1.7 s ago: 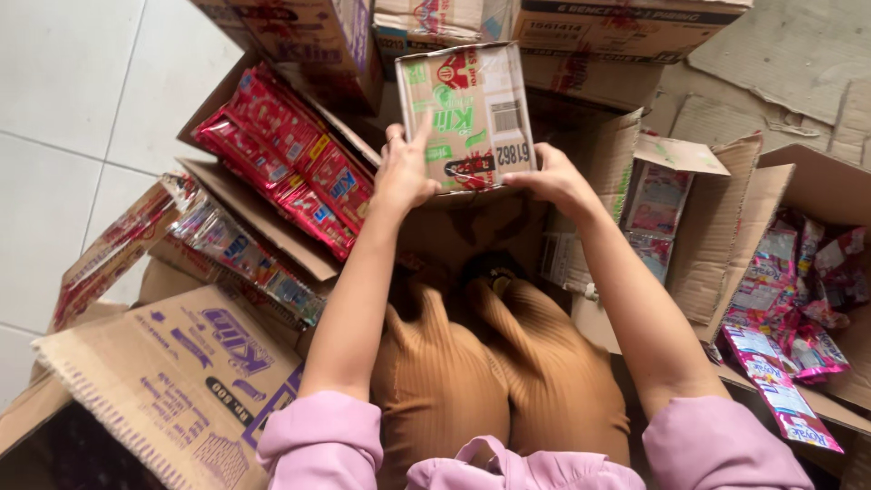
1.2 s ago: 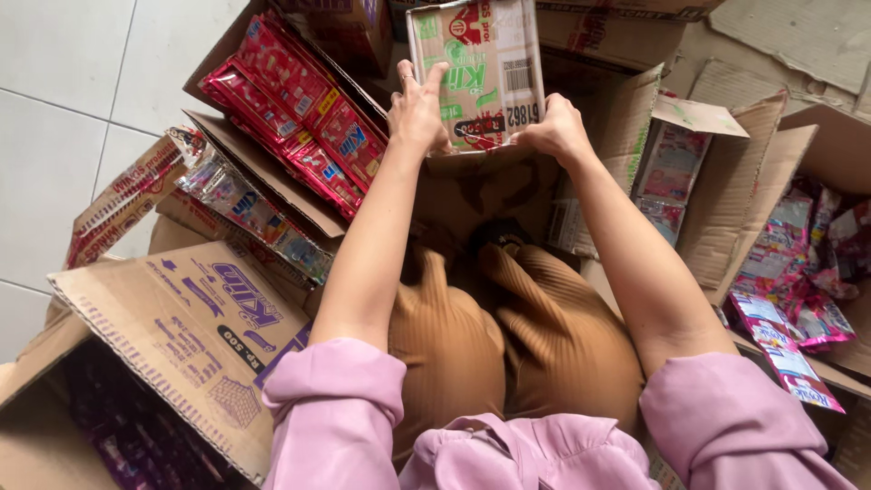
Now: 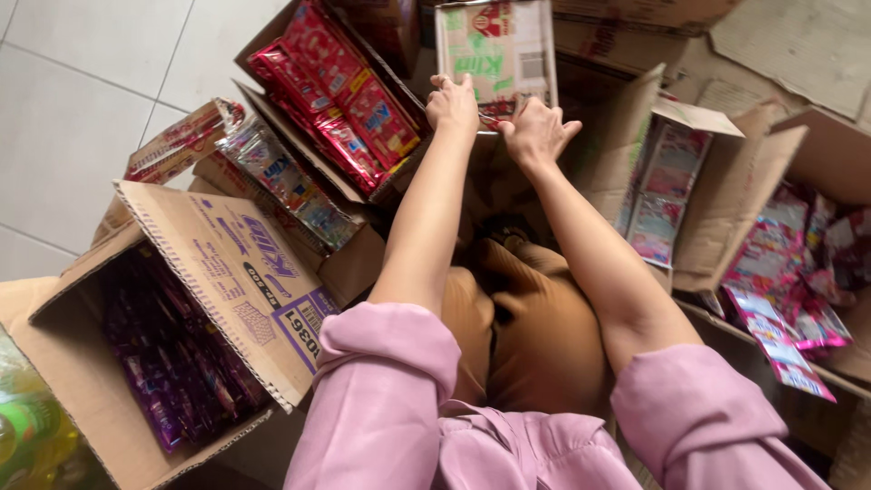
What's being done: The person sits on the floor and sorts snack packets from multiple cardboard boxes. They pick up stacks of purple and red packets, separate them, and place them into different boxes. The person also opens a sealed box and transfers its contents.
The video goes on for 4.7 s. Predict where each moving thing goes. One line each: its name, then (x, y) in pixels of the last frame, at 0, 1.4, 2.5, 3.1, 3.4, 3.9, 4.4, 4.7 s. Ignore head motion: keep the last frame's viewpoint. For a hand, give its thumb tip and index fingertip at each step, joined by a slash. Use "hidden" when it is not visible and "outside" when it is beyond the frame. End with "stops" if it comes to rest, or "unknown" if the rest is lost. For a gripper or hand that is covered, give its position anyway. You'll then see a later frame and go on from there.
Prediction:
small cardboard box with green Klin print: (495, 68) (495, 78) (507, 116) (498, 114) (494, 112) (500, 116) stops
strip of packing tape: (501, 114) (495, 161) (547, 178) (512, 179) (516, 215) stops
left hand: (465, 99)/(466, 69) (472, 128)/(469, 72) (491, 90)/(519, 61) (500, 122)/(501, 100) (487, 114)/(495, 96) (483, 116)/(483, 109) (480, 105)/(502, 61) (497, 63)/(498, 40)
right hand: (504, 122)/(526, 105) (504, 189)/(506, 193) (545, 190)/(552, 208) (498, 184)/(518, 175) (498, 165)/(520, 113) (506, 185)/(521, 117) (512, 188)/(523, 118) (518, 187)/(523, 122)

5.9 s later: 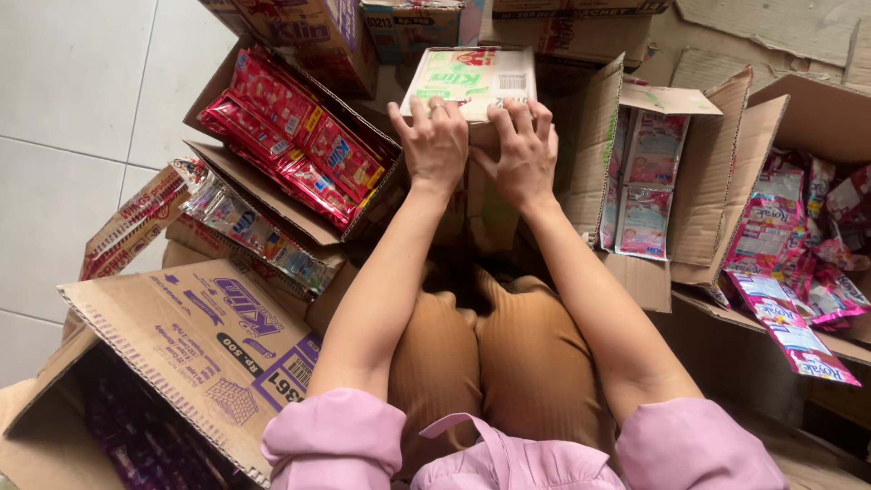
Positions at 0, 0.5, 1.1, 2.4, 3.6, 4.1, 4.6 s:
small cardboard box with green Klin print: (474, 125) (478, 130) (486, 140) (488, 144) (496, 152) (492, 148) (503, 141)
strip of packing tape with torn paper backing: hidden hidden hidden hidden (440, 110) (444, 183) (438, 200)
left hand: (449, 116)/(441, 112) (438, 120)/(433, 116) (446, 114)/(441, 111) (472, 129)/(460, 122) (420, 90)/(428, 94) (410, 188)/(415, 190) (396, 208)/(398, 216)
right hand: (474, 152)/(495, 112) (464, 164)/(489, 131) (461, 167)/(488, 150) (462, 169)/(489, 132) (483, 132)/(514, 114) (531, 85)/(576, 73) (502, 155)/(465, 127)

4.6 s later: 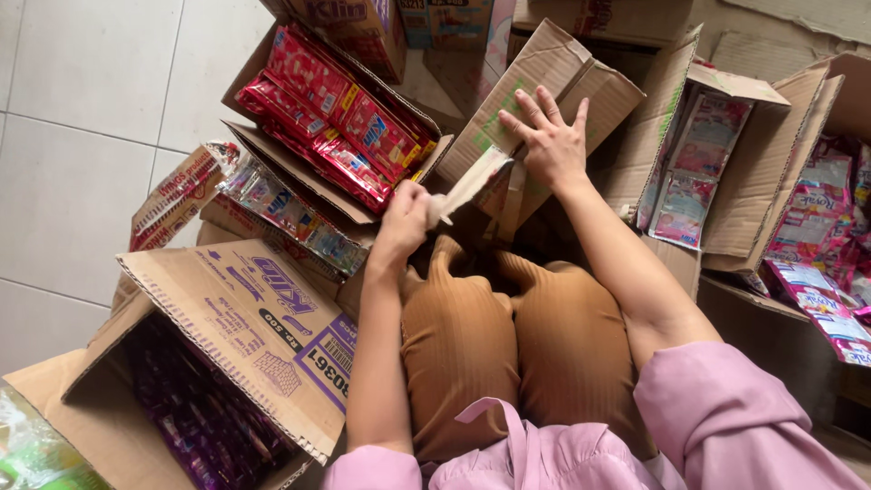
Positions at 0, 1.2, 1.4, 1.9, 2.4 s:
small cardboard box with green Klin print: (536, 125) (543, 105) stops
strip of packing tape with torn paper backing: (467, 185) (446, 251) stops
left hand: (425, 193)/(427, 201) (370, 307)/(359, 299) (383, 334)/(372, 325) (415, 375)/(407, 367) (312, 395)/(346, 345)
right hand: (533, 140)/(496, 111) (456, 180)/(436, 139) (415, 278)/(385, 233) (362, 332)/(355, 286) (345, 270)/(365, 244)

